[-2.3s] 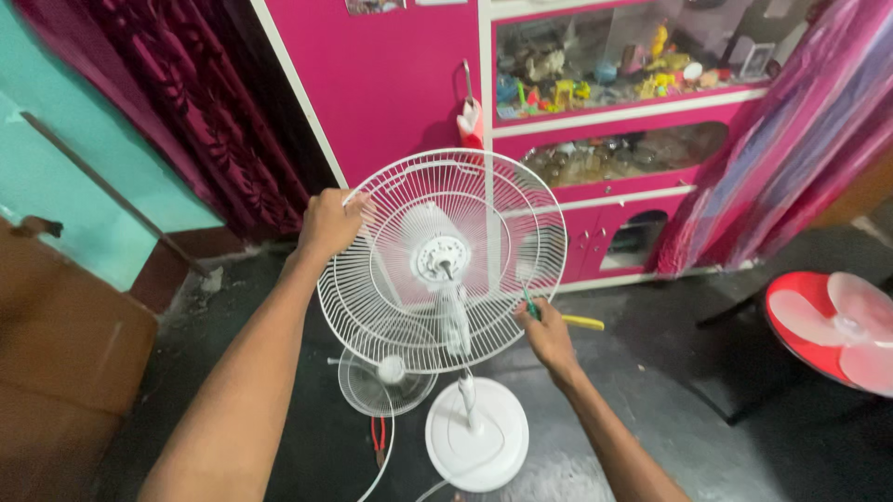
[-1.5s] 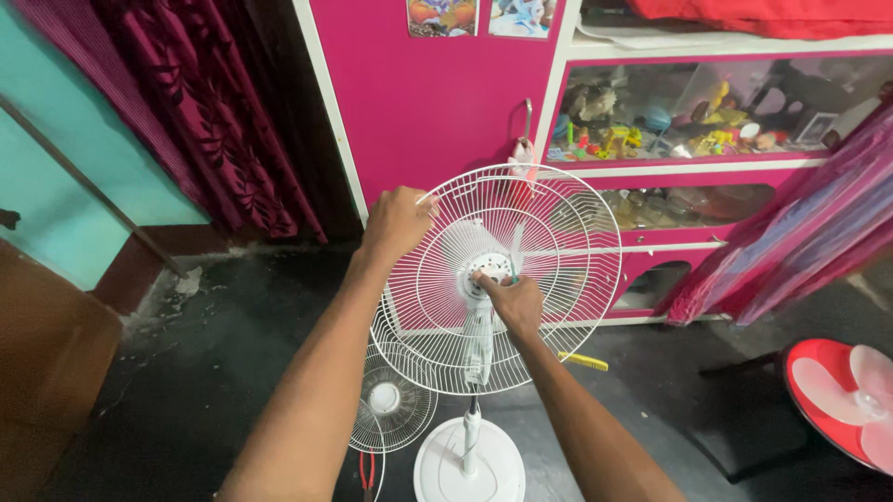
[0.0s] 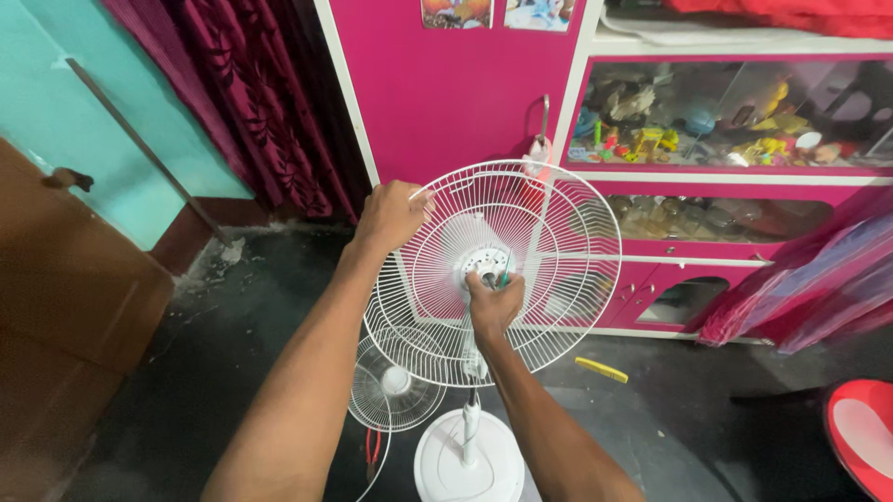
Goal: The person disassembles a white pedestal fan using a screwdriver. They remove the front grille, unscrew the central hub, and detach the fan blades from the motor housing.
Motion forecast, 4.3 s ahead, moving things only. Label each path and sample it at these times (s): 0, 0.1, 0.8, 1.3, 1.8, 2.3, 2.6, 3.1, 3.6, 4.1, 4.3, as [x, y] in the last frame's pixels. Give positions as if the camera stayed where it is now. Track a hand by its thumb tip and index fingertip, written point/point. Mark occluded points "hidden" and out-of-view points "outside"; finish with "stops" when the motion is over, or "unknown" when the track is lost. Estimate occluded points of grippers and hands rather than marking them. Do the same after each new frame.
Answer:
white pedestal fan with wire rear grille: [486, 271] [487, 270] [487, 269] [480, 265] [488, 269] [482, 289] [480, 304] [462, 287] [466, 272] [472, 274] [478, 282]
green-handled screwdriver: [502, 279] [504, 277] [502, 271] [629, 268] [649, 285] [682, 286] [633, 273] [592, 252] [594, 229] hidden hidden
left hand: [429, 199]/[429, 201] [431, 201]/[429, 201] [431, 197]/[430, 202] [426, 179]/[428, 187] [432, 190]/[434, 193] [423, 205]/[390, 196] [418, 226]/[392, 206] [450, 280]/[483, 250] [459, 299]/[464, 254] [475, 295]/[473, 241] [429, 195]/[400, 145]
right hand: [470, 274]/[502, 277] [470, 276]/[501, 278] [471, 273]/[499, 274] [615, 251]/[619, 269] [624, 277]/[614, 287] [648, 286]/[655, 281] [605, 273]/[616, 261] [573, 244]/[579, 251] [571, 225]/[574, 232] [577, 221]/[584, 228] [580, 221]/[586, 223]

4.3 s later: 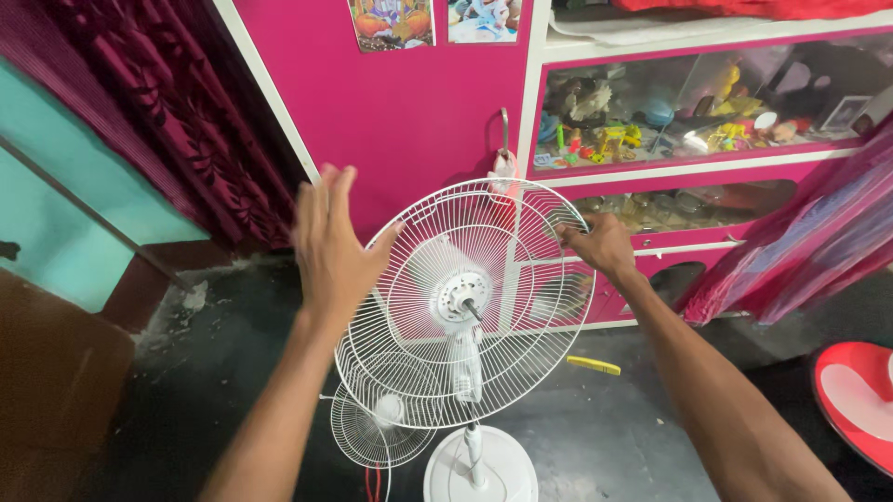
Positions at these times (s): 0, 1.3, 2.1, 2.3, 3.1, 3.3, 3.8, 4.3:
white pedestal fan with wire rear grille: [463, 298] [456, 243] [461, 242] [462, 249] stops
green-handled screwdriver: hidden [621, 260] [599, 266] [584, 272] [629, 341] [663, 348] [711, 324] [603, 306]
left hand: [399, 229]/[360, 181] [371, 211]/[371, 202] [363, 203]/[338, 178] [339, 316]/[342, 295] [147, 453]/[179, 407] [122, 467]/[154, 411] [113, 394]/[149, 342] [362, 328]/[361, 306]
right hand: [558, 228]/[565, 228] [606, 254]/[595, 262] [589, 269]/[583, 271] [578, 276]/[571, 282] [627, 317]/[603, 303] [667, 323]/[640, 291] [723, 298]/[689, 270] [612, 309]/[600, 310]

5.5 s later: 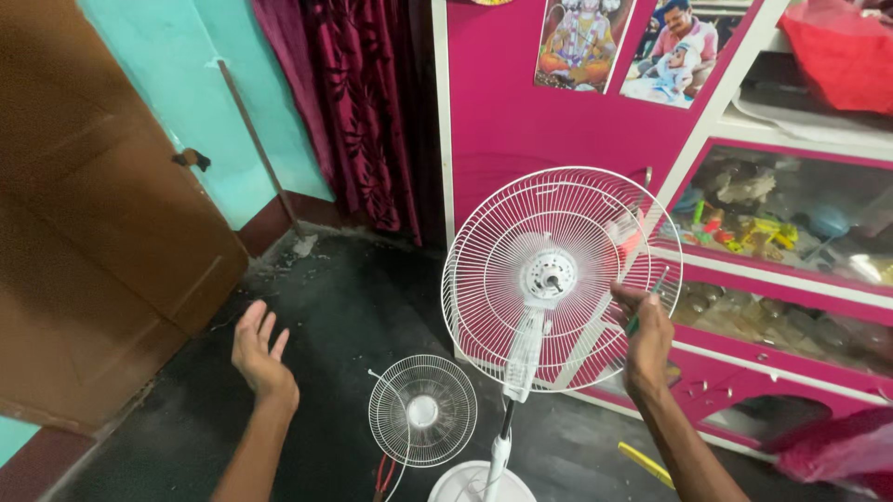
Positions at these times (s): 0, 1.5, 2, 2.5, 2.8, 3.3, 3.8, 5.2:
green-handled screwdriver: [642, 312] outside outside outside outside [671, 444] [571, 342] [582, 319]
left hand: [244, 324]/[256, 304] [359, 354]/[381, 346] [414, 365]/[457, 358] outside outside [469, 374]/[477, 361] [464, 286]/[456, 244] [544, 309]/[547, 281]
right hand: [653, 298]/[621, 293] outside/[802, 476] outside outside outside [673, 453]/[663, 436] [572, 355]/[568, 340] [577, 317]/[579, 312]

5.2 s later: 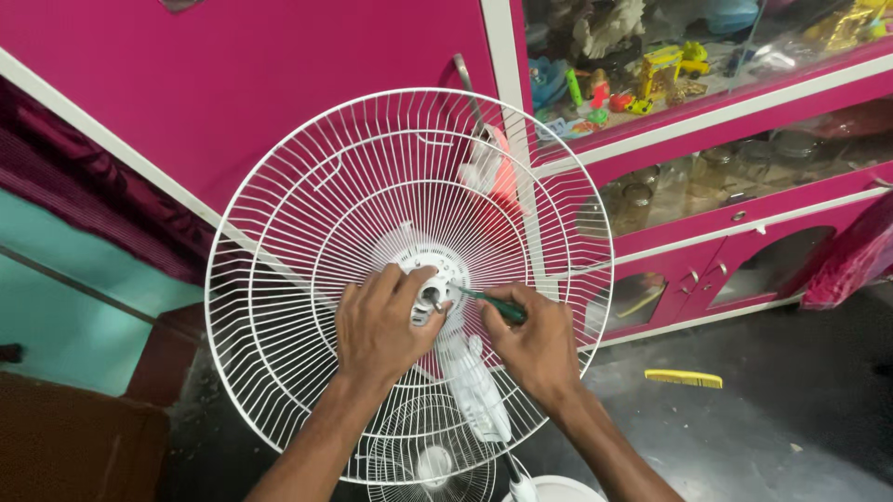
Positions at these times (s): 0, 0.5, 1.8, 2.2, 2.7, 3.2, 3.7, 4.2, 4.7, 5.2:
green-handled screwdriver: [495, 303] [488, 306] [466, 305] [454, 298] [464, 298] [473, 299] [470, 308] [464, 314] [460, 304] [456, 298]
left hand: [444, 310]/[428, 272] [450, 305]/[426, 273] [444, 295]/[464, 296] [445, 296]/[457, 297] [453, 291]/[474, 289] [459, 287]/[478, 295] [466, 299]/[473, 298] [451, 292]/[472, 300] [452, 299]/[472, 296] [458, 293]/[478, 294]
right hand: [486, 305]/[489, 292] [477, 308]/[480, 299] [453, 308]/[469, 301] [463, 319]/[469, 304] [462, 318]/[472, 299] [480, 306]/[492, 307] [473, 319]/[492, 330] [461, 324]/[481, 325] [462, 314]/[476, 317] [470, 310]/[477, 308]

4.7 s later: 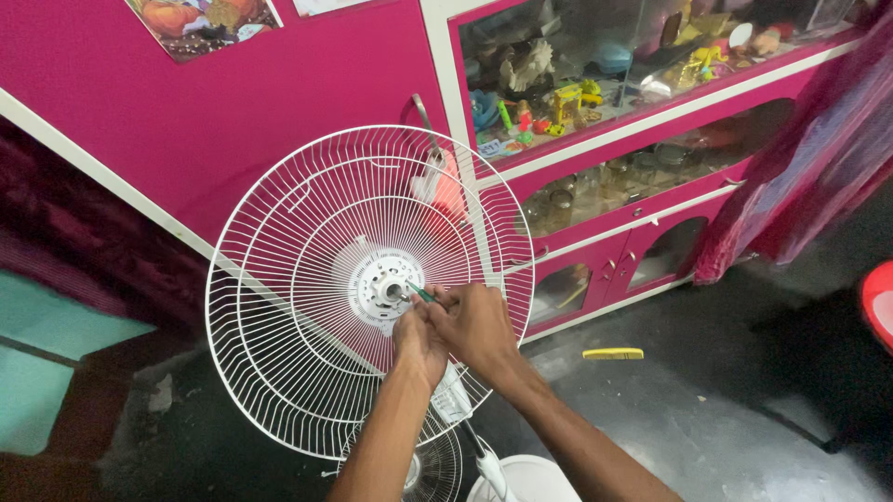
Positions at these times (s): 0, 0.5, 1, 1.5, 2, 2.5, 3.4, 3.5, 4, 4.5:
right hand: [428, 302]/[439, 304] [434, 297]/[439, 296] [434, 297]/[438, 286] [428, 304]/[441, 302] [430, 292]/[445, 302] [429, 308]/[436, 295] [429, 300]/[438, 285] [428, 294]/[438, 282] [427, 300]/[431, 296] [431, 302]/[435, 300]

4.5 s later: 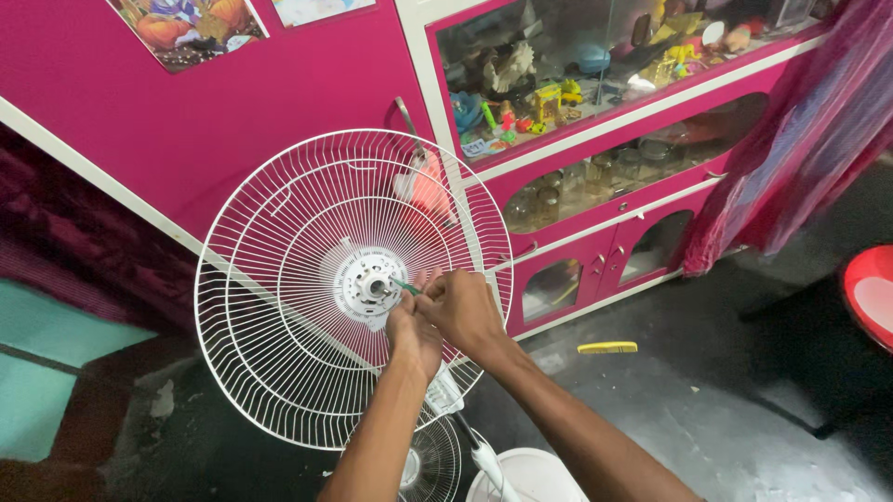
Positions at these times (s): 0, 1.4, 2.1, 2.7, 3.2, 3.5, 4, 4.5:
left hand: [403, 293]/[425, 277] [413, 284]/[416, 294] [403, 292]/[420, 286] [400, 282]/[415, 280] [411, 284]/[433, 275] [401, 286]/[427, 285] [401, 281]/[407, 288] [402, 290]/[418, 284]
right hand: [422, 300]/[426, 299] [426, 314]/[430, 306] [421, 299]/[422, 291] [420, 290]/[425, 297] [414, 284]/[424, 293] [415, 296]/[422, 296] [413, 316]/[416, 304] [415, 289]/[419, 288]

